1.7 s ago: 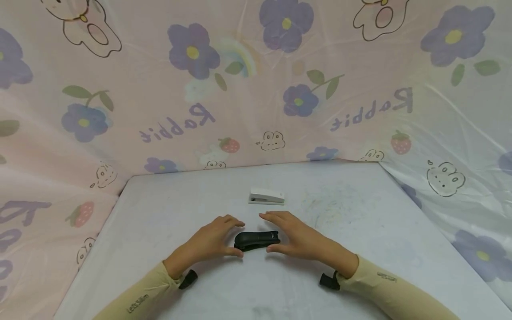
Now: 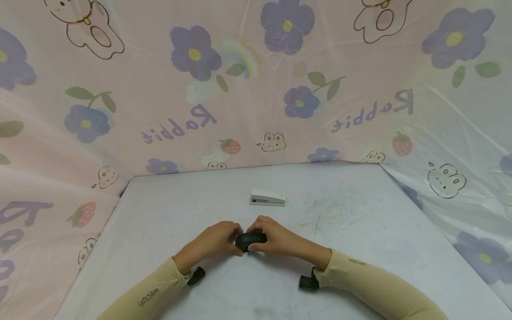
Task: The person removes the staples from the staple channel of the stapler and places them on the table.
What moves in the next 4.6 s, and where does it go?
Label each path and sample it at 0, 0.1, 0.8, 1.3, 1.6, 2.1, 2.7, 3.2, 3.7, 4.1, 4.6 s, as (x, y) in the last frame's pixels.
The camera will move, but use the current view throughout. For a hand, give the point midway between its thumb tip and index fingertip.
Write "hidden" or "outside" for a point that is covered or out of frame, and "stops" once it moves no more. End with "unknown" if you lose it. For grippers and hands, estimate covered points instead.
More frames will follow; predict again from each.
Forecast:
black stapler: (256, 240) (257, 240) (257, 241) (256, 240) (259, 240) (262, 242) (267, 241) (276, 240) stops
right hand: (248, 245) (249, 244) (250, 244) (252, 238) (260, 236) (281, 233) (290, 234) (301, 237) (300, 236) (282, 230) (263, 242)

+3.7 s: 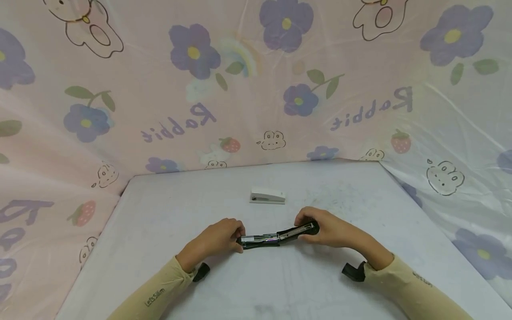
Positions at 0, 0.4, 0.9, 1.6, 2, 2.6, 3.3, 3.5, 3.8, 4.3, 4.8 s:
black stapler: (277, 238) (275, 238) (273, 238) (271, 238) (270, 239) (270, 239) (267, 238) (265, 238) (263, 238) (267, 238) (269, 241)
right hand: (300, 234) (282, 228) (263, 240) (258, 246) (258, 248) (257, 246) (256, 245) (254, 243) (252, 239) (255, 240) (259, 250)

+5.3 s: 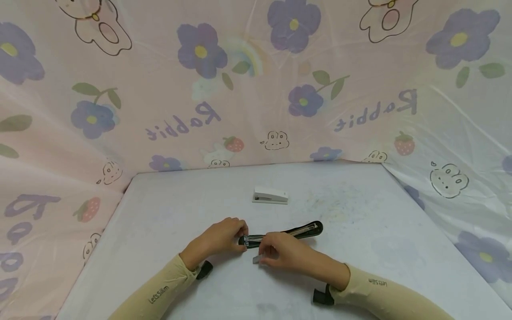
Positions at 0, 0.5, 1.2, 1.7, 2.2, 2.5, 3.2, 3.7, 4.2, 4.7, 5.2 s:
left hand: (246, 246) (247, 246) (247, 240) (246, 212) (254, 200) (259, 199) stops
right hand: (262, 261) (267, 265) (270, 251) (277, 198) (276, 187) (272, 190) (265, 195) (266, 195) (268, 189) (272, 188) (285, 185)

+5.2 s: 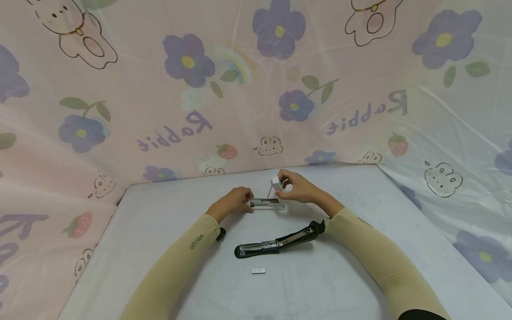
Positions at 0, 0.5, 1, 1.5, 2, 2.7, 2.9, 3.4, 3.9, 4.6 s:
white stapler: (270, 200) (275, 200) (280, 201) (282, 202) (282, 202) (277, 204) stops
right hand: (280, 191) (290, 190) (298, 193) (305, 197) (298, 195) (272, 200) (267, 204) (266, 206) (266, 206) (263, 202)

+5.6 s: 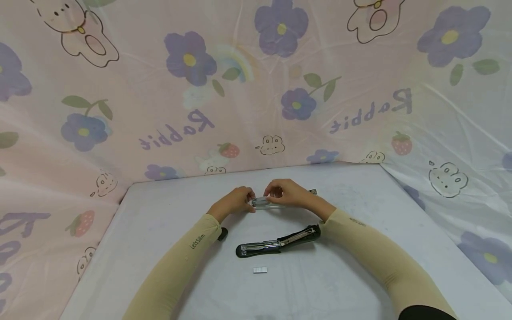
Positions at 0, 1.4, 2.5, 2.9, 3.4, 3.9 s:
silver strip of staples: (262, 199) (267, 218) stops
left hand: (257, 206) (256, 207) (247, 203) (218, 211) (208, 238) unknown
right hand: (268, 200) (273, 220) (287, 207) (318, 204) (325, 221) (324, 226)

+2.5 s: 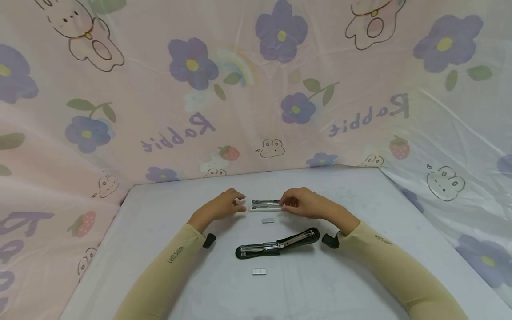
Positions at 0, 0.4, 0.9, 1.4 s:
left hand: (247, 205) (218, 213) (208, 239) unknown
right hand: (286, 209) (317, 206) (324, 223) (323, 228)

